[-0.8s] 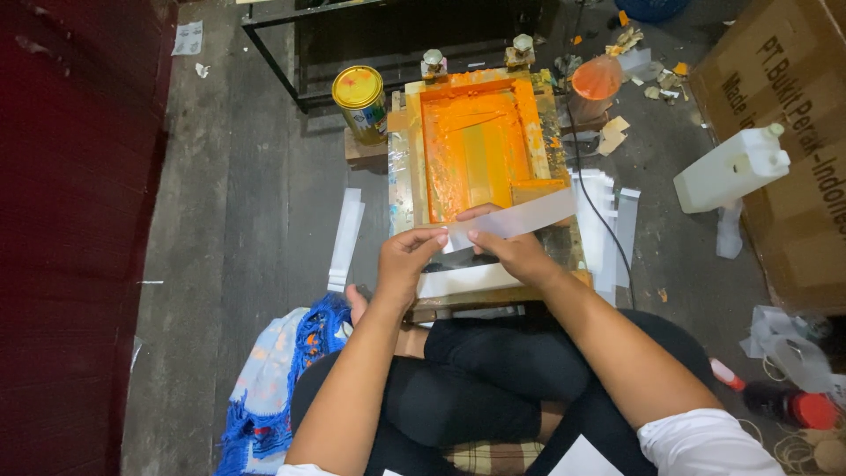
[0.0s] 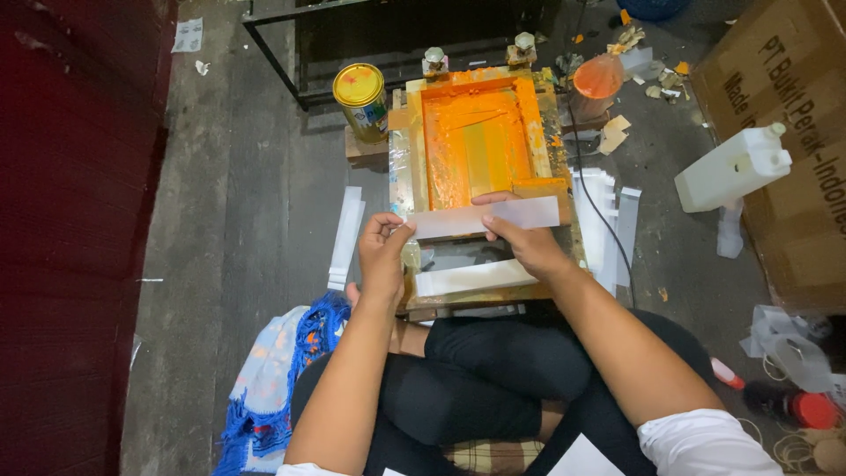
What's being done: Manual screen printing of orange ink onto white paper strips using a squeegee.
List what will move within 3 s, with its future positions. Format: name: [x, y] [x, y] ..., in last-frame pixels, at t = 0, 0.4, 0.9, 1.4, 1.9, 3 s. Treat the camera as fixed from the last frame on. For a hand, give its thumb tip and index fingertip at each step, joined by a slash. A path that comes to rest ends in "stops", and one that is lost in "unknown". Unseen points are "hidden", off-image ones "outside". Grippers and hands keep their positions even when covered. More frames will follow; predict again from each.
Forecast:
translucent white paper strip: [482, 218] [460, 216] [444, 213] [442, 210] [436, 214] [408, 247]
left hand: [414, 222]/[402, 222] [398, 221]/[378, 226] [385, 217]/[365, 224] [381, 215]/[360, 220] [404, 218]/[397, 194] [455, 242]/[455, 227]
right hand: [483, 219]/[476, 203] [486, 214]/[480, 196] [501, 202]/[494, 186] [503, 200]/[497, 189] [505, 203]/[503, 193] [478, 245]/[473, 235]

